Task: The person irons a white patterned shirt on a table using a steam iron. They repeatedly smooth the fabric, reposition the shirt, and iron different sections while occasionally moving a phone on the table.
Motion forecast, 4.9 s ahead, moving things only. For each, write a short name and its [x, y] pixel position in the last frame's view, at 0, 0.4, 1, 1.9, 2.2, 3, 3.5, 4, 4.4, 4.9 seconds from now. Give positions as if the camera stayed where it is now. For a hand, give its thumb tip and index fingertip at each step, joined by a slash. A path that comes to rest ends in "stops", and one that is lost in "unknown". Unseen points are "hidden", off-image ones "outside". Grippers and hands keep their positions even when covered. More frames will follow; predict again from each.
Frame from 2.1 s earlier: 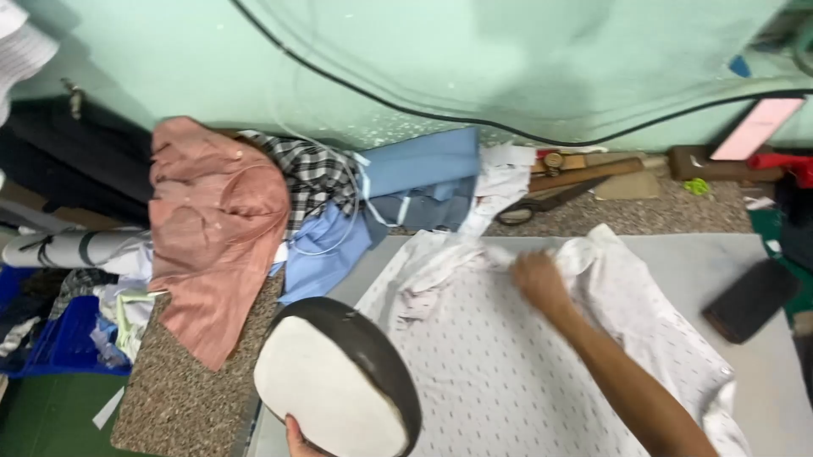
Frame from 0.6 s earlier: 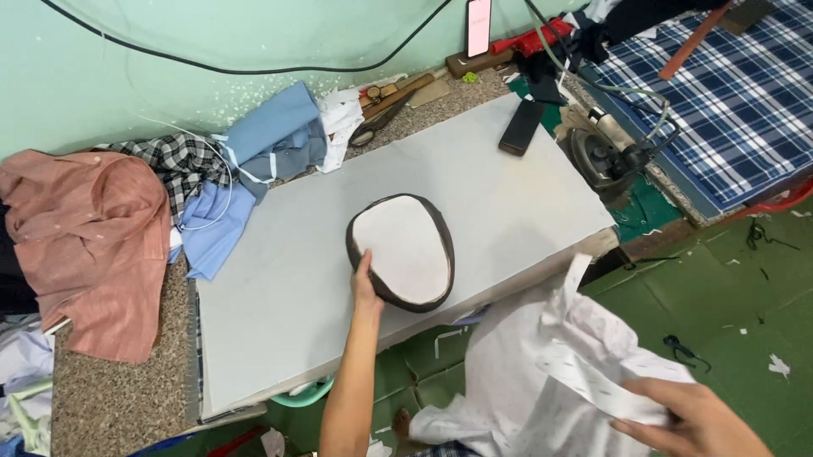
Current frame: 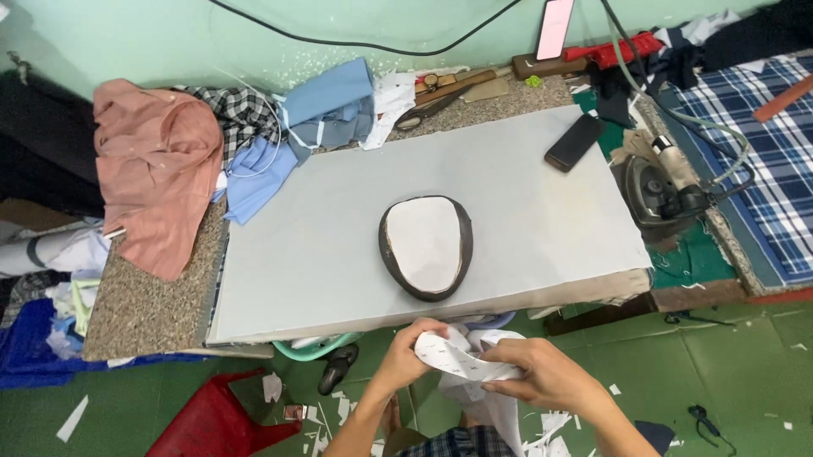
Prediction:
white patterned shirt: [476, 374] [418, 369] [407, 324] [446, 237] [448, 254] [450, 261] [452, 263] [460, 287] [456, 277] [454, 279]
left hand: [446, 359]/[443, 325] [333, 365]/[344, 360] [381, 238]/[379, 242] [335, 122]/[323, 104] [374, 230]/[368, 230] [269, 212]/[261, 202] [402, 298]/[397, 294] [387, 365]/[386, 361] [420, 227]/[409, 212] [434, 227]/[415, 208]
right hand: [484, 386]/[478, 363] [501, 373]/[510, 362] [417, 297]/[434, 242] [518, 121]/[533, 97] [474, 210]/[478, 187] [473, 250]/[480, 234] [482, 241]/[487, 236] [527, 294]/[521, 290] [430, 226]/[430, 211] [432, 228]/[432, 210]

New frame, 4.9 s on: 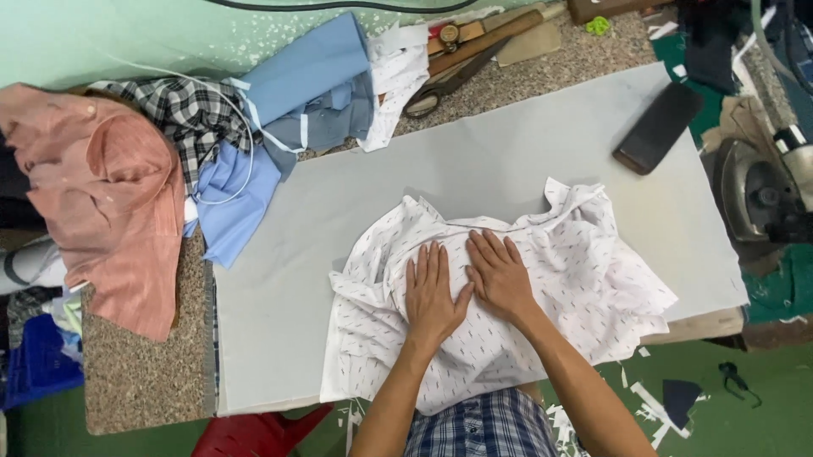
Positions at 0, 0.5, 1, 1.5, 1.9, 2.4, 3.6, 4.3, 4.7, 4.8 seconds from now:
dark phone-shaped block: [658, 128] [658, 128] [658, 128] [658, 128] [658, 128] [658, 128] [658, 128] [658, 128] [674, 120] [667, 120]
steam iron: [760, 193] [760, 193] [763, 197] [565, 255] [468, 265] [511, 257] [468, 275] [552, 275] [725, 246] [723, 232]
left hand: [474, 283]/[445, 250] [468, 283]/[444, 248] [624, 302]/[606, 263] [461, 289]/[431, 267] [448, 285]/[399, 271] [451, 288]/[402, 274] [433, 342]/[384, 311] [468, 272]/[425, 243] [674, 155]/[642, 110] [675, 154]/[654, 105]
right hand: [467, 270]/[466, 243] [586, 249]/[591, 232] [785, 176]/[792, 167] [557, 254]/[551, 222] [441, 262]/[462, 249] [492, 248]/[514, 233] [433, 293]/[449, 275] [532, 269]/[543, 261] [732, 227]/[746, 223] [727, 206]/[740, 208]

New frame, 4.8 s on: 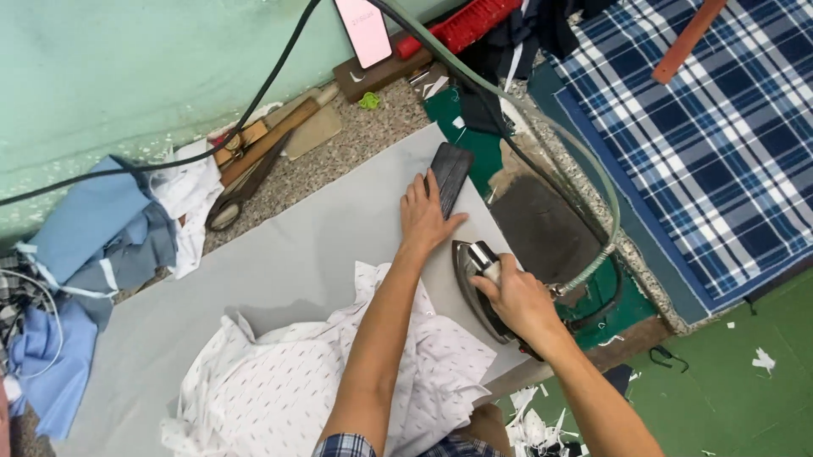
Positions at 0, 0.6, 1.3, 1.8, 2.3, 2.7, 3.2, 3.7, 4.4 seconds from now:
white patterned shirt: [311, 374] [311, 374] [311, 374] [311, 374] [311, 374] [311, 374] [330, 387] [309, 398] [337, 379]
dark phone-shaped block: [445, 180] [270, 335] [279, 398] [304, 430] [293, 456] outside outside stops
steam iron: [493, 294] [475, 278] [468, 287] stops
left hand: [462, 210]/[428, 171] [252, 351]/[270, 322] [291, 422]/[282, 389] [313, 452]/[302, 415] outside/[289, 445] outside [204, 431]/[197, 428] [185, 368]/[171, 358] outside
right hand: [472, 280]/[496, 271] [465, 320]/[465, 288] outside/[354, 438] [340, 435]/[356, 411] [339, 407]/[350, 379] [319, 408]/[319, 391] [326, 346]/[343, 339] [338, 312]/[348, 301] [375, 454]/[378, 445]

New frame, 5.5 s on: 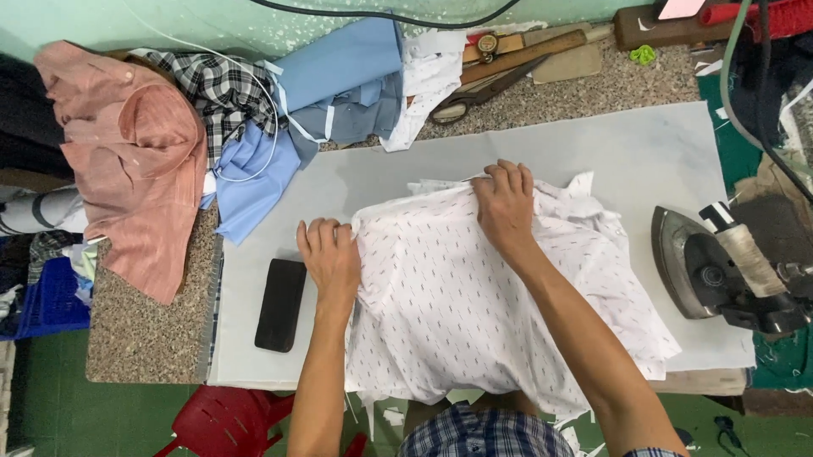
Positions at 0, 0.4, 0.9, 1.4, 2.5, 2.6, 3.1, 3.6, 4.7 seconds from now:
white patterned shirt: [489, 292] [487, 286] [490, 288] [486, 289] [476, 302] [484, 299] stops
steam iron: [711, 267] [711, 267] [711, 267] [711, 267] [711, 267] [711, 267] [710, 263] [495, 316] [425, 307]
left hand: [346, 236]/[346, 232] [432, 387]/[418, 350] [445, 417]/[439, 408] [442, 297]/[429, 270] [573, 321]/[556, 273] [638, 336]/[623, 285] [541, 314]/[545, 302] [417, 313]/[408, 246] [410, 321]/[402, 239]
right hand: [480, 188]/[477, 185] [521, 318]/[538, 290] [581, 337]/[582, 331] [455, 290]/[462, 262] [677, 295]/[705, 281] [703, 299]/[762, 283] [712, 241]/[721, 229] [490, 300]/[525, 289] [412, 281]/[437, 291]

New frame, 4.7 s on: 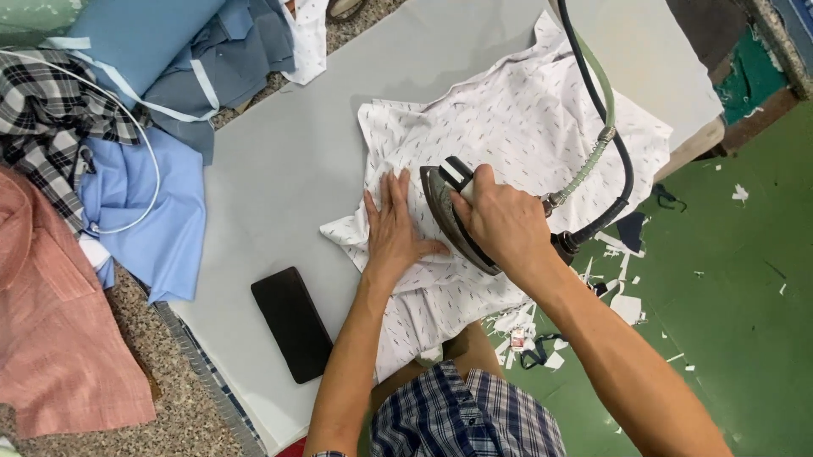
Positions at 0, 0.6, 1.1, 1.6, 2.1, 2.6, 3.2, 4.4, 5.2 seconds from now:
dark phone-shaped block: [293, 324] [293, 324] [293, 324] [293, 324] [293, 324] [293, 324] [293, 324] [460, 204] [485, 192]
steam iron: [475, 221] [477, 215] [473, 210] [476, 225] [489, 168] [554, 228] [519, 179] [583, 230] [671, 16]
left hand: [449, 251]/[396, 171] [461, 263]/[395, 180] [460, 256]/[403, 175] [458, 258]/[400, 179] [461, 257]/[403, 175] [466, 259]/[411, 176] [462, 256]/[416, 178] [493, 212]/[465, 181] [505, 191]/[470, 174]
right hand: [452, 201]/[482, 195] [456, 193]/[479, 168] [454, 194]/[481, 189] [459, 211]/[484, 203] [477, 145]/[502, 139] [550, 198]/[581, 200] [504, 160]/[533, 155] [588, 249]/[590, 219] [718, 16]/outside

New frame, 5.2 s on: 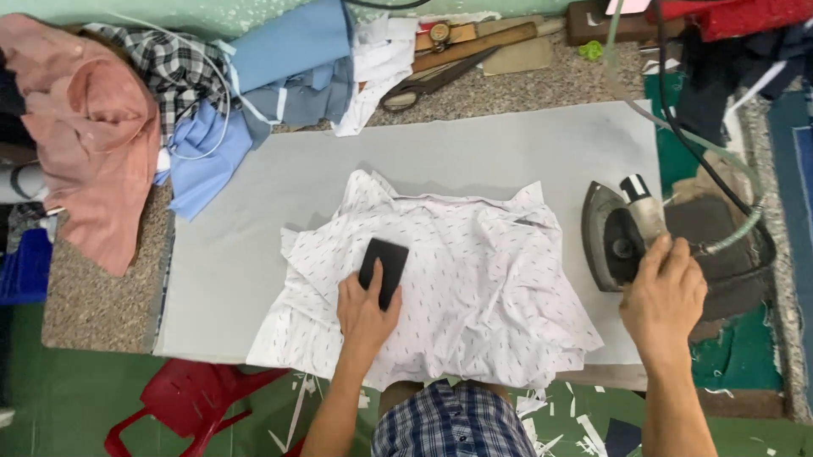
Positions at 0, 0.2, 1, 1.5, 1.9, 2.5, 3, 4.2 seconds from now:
white patterned shirt: [432, 279] [432, 279] [432, 279] [432, 279] [427, 285] [431, 286] [420, 285] [416, 286]
dark phone-shaped block: [381, 274] [395, 254] [399, 266] [252, 259] [220, 284] stops
left hand: [398, 284]/[378, 254] [413, 264]/[393, 232] [412, 289]/[408, 257] [269, 273]/[249, 249] [280, 259]/[279, 241] [324, 183]/[315, 179] [381, 343]/[382, 304] [445, 321]/[444, 280]
right hand: [640, 260]/[668, 231] [587, 268]/[629, 241] outside [466, 336]/[464, 323] [443, 274]/[453, 270] [500, 223]/[507, 231] [406, 289]/[414, 264] [557, 279]/[581, 266]

